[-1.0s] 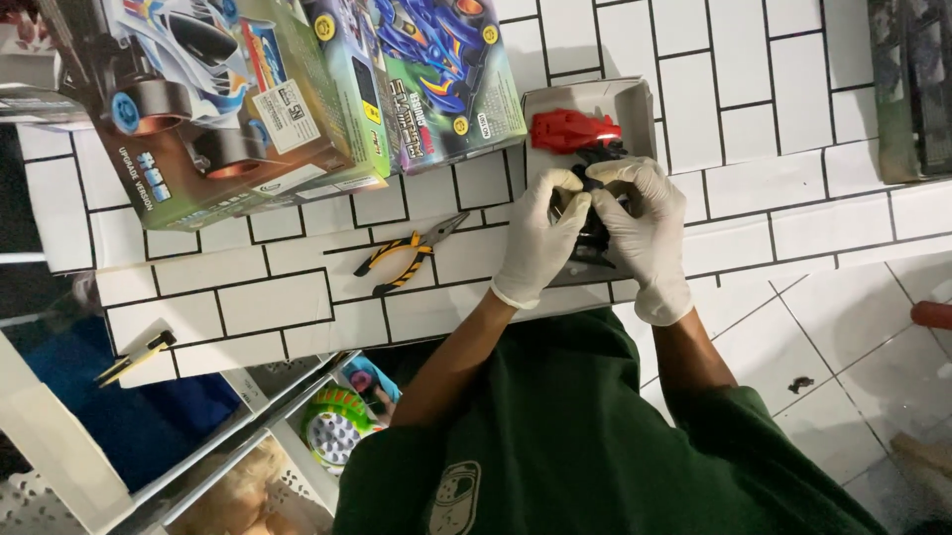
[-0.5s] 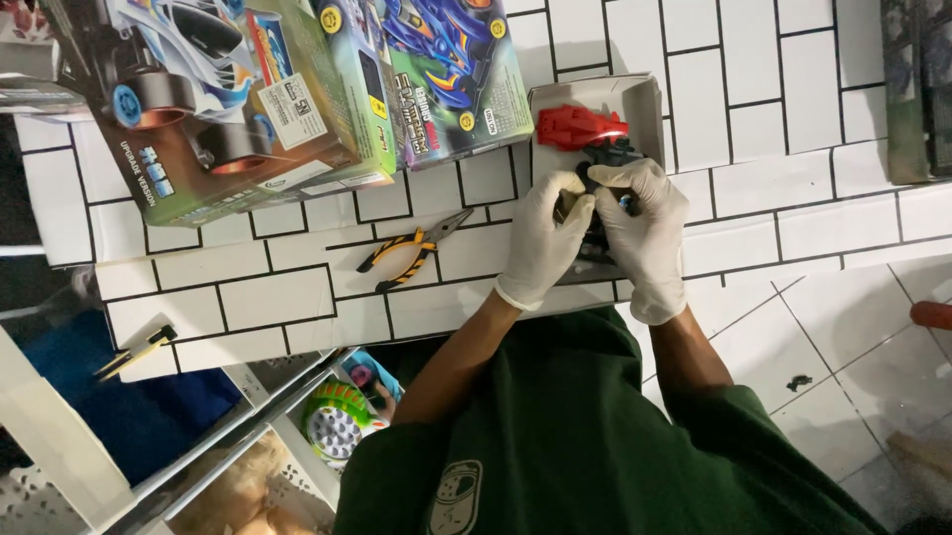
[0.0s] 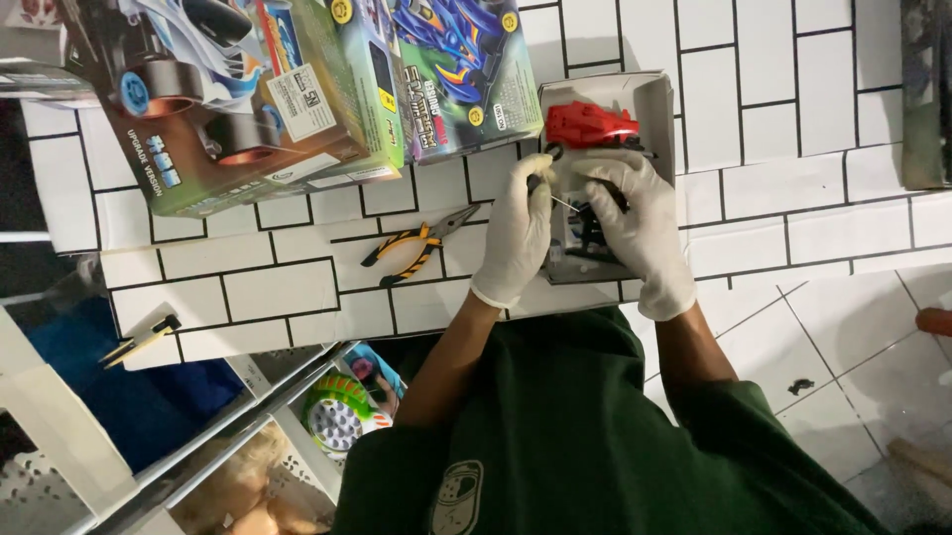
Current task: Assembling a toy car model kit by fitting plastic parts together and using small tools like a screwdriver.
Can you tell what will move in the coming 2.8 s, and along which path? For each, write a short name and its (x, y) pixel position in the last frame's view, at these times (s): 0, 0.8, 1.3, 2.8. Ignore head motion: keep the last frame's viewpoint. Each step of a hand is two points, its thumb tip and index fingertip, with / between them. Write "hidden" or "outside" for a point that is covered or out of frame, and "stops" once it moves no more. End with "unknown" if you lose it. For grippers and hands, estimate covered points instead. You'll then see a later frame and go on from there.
small black wheel with metal axle: (538, 186) hidden hidden (558, 168)
left hand: (544, 184)/(551, 160) (539, 190)/(549, 173) (569, 200)/(561, 189) (562, 188)/(556, 167)
right hand: (588, 185)/(571, 168) (590, 228)/(573, 186) (573, 213)/(568, 190) (629, 187)/(620, 147)

